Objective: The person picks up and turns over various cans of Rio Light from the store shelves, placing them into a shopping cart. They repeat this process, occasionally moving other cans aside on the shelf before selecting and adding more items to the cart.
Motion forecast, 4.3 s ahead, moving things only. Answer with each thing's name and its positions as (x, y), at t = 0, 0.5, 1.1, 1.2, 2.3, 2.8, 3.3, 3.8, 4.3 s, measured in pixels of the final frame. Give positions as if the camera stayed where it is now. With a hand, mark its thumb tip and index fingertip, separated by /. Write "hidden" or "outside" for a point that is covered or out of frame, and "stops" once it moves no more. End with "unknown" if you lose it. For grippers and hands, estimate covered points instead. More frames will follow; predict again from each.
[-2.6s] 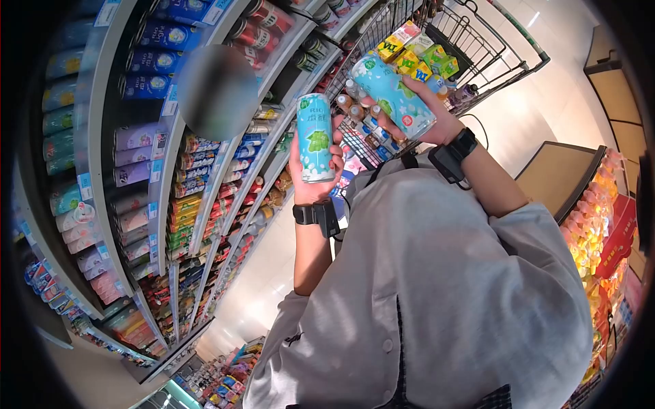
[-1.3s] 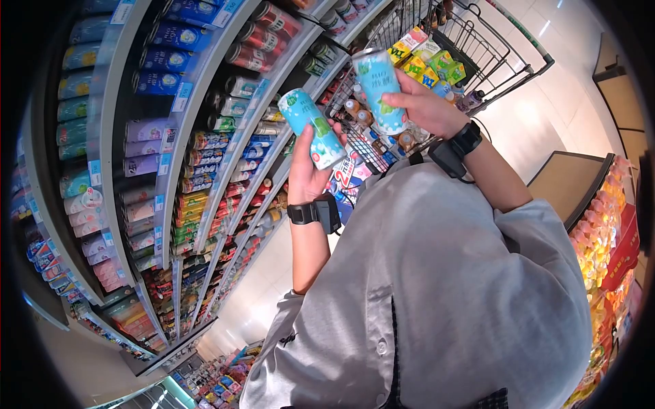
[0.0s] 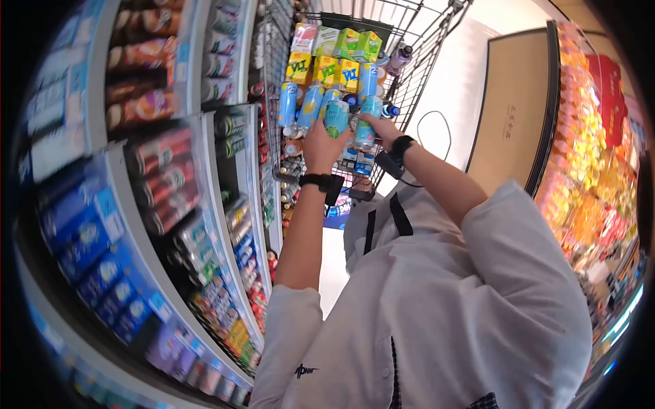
teal green-grape Rio Light can: (336, 116) (355, 108) (355, 112) (356, 115) (339, 240) stops
teal green-grape Rio Light can: (367, 121) (366, 123) (374, 130) (375, 131) (363, 188) stops
wire shopping cart: (348, 87) (348, 87) (348, 87) (348, 87) (336, 78) (342, 97) (346, 115) (351, 134) (350, 165)
left hand: (349, 131)/(324, 122) (364, 121)/(346, 107) (362, 127)/(345, 111) (358, 130)/(343, 111) (355, 184)/(348, 179) unknown
right hand: (360, 116)/(361, 120) (366, 119)/(384, 121) (369, 132)/(392, 115) (370, 137)/(389, 119) (406, 96)/(405, 88) unknown

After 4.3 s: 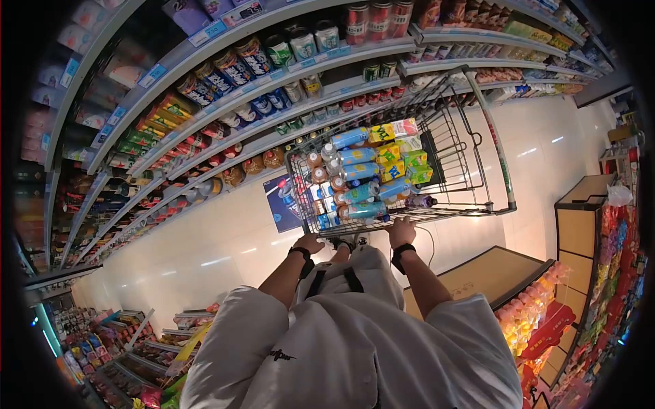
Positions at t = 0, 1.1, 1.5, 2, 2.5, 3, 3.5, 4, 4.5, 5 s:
teal green-grape Rio Light can: hidden hidden hidden hidden hidden hidden (126, 142) (139, 188) (138, 195) (143, 194)
wire shopping cart: (394, 166) (350, 169) (303, 171) stops
left hand: (322, 245)/(316, 237) (97, 193)/(101, 184) unknown
right hand: (385, 228)/(396, 224) (340, 219)/(347, 212) (168, 25)/(182, 14) unknown

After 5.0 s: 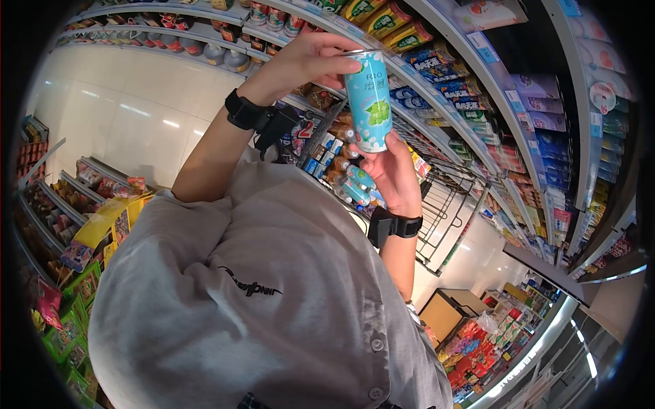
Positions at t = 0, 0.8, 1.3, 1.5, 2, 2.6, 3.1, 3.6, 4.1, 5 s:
teal green-grape Rio Light can: (368, 101) (360, 104) (354, 105) (358, 106) (359, 110) (347, 109) (349, 110) (340, 116) (348, 115) (342, 118)
left hand: (358, 65)/(364, 53) (368, 55)/(384, 46) (362, 50)/(380, 50) (366, 50)/(386, 51) (368, 52)/(381, 66) (344, 53)/(356, 64) (345, 64)/(366, 65) (337, 64)/(360, 69) (342, 63)/(357, 76) (344, 70)/(356, 84)
right hand: (390, 132)/(370, 122) (384, 137)/(346, 145) (357, 145)/(342, 145) (358, 147)/(344, 144) (379, 146)/(351, 160) (350, 147)/(351, 148) (356, 151)/(353, 144) (341, 165)/(349, 150) (347, 153)/(355, 152) (350, 152)/(347, 156)

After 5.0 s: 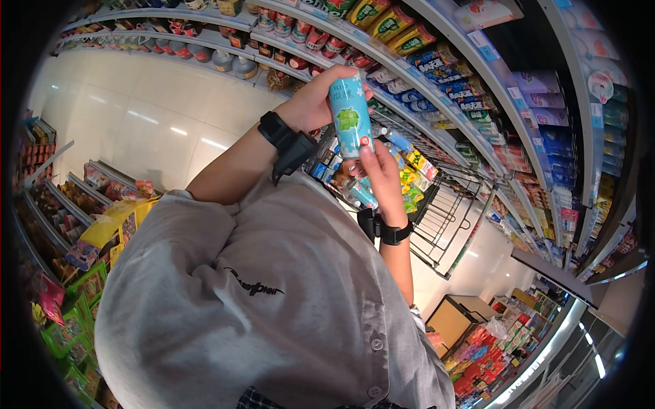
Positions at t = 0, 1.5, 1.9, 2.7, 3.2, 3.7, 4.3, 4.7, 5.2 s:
teal green-grape Rio Light can: (351, 116) (369, 137) (366, 130) (372, 134) stops
left hand: (352, 69)/(363, 82) (371, 145)/(361, 136) (368, 136)/(358, 128) (336, 162)/(337, 151) (322, 191)/(318, 181) (453, 11)/outside unknown
right hand: (359, 148)/(356, 153) (359, 168)/(350, 166) (361, 146)/(358, 142) (378, 213)/(372, 211) (380, 210)/(377, 205) (536, 144)/(537, 132) unknown

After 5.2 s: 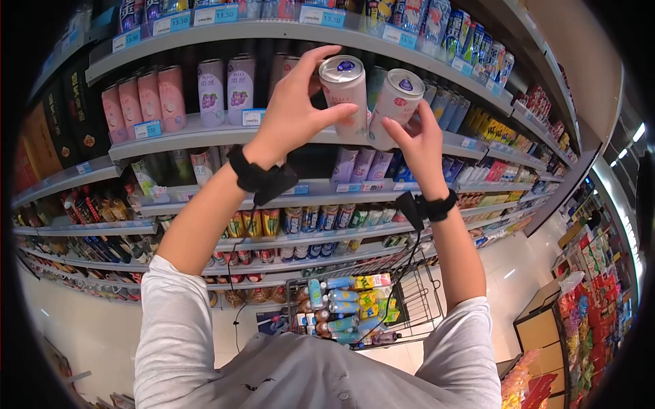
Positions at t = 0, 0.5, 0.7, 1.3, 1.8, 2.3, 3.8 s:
pale pink peach Rio Light can: (346, 97) (330, 287) (337, 307) (357, 308) (363, 308) (361, 312) (362, 313)
pale pink peach Rio Light can: (394, 108) (372, 291) (382, 311) (406, 316) (407, 320) stops
left hand: (350, 114)/(346, 63) (335, 269)/(346, 272) (338, 287)/(354, 290) (361, 291)/(383, 299) (373, 294)/(387, 303) (376, 302)/(379, 307) (371, 300)/(381, 309)
right hand: (385, 121)/(401, 98) (385, 283)/(368, 281) (394, 299)/(374, 299) (420, 304)/(398, 304) (418, 310)/(402, 307) (420, 313)/(404, 311) (425, 314)/(404, 308)

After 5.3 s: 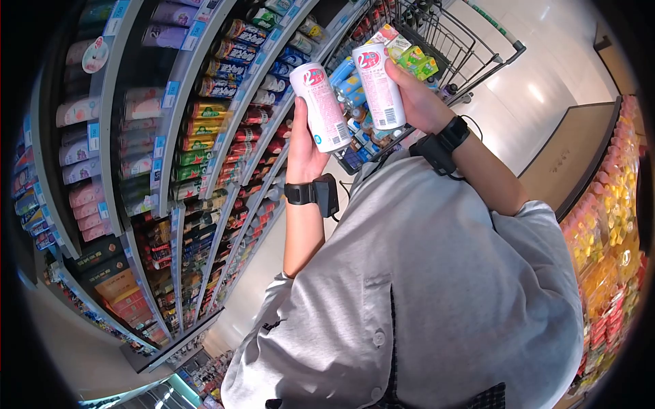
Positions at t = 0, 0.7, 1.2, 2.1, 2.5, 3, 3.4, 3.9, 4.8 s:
pale pink peach Rio Light can: (320, 107) (302, 124) (311, 135) (325, 138) (316, 161) (332, 129) (346, 125) stops
pale pink peach Rio Light can: (379, 86) (370, 87) (385, 89) (369, 122) (363, 135) (349, 129) (357, 134) stops
left hand: (293, 100)/(321, 90) (296, 118)/(310, 107) (285, 120)/(317, 111) (314, 133)/(319, 117) (298, 147)/(315, 142) (337, 136)/(334, 118) (349, 134)/(344, 119) (347, 134)/(344, 122) (327, 141)/(329, 140)
right hand: (389, 58)/(365, 66) (380, 63)/(357, 74) (392, 61)/(357, 81) (373, 111)/(360, 105) (359, 121)/(352, 126) (345, 137)/(353, 120) (351, 138)/(361, 127) (348, 140)/(360, 128) (364, 146)/(371, 133)

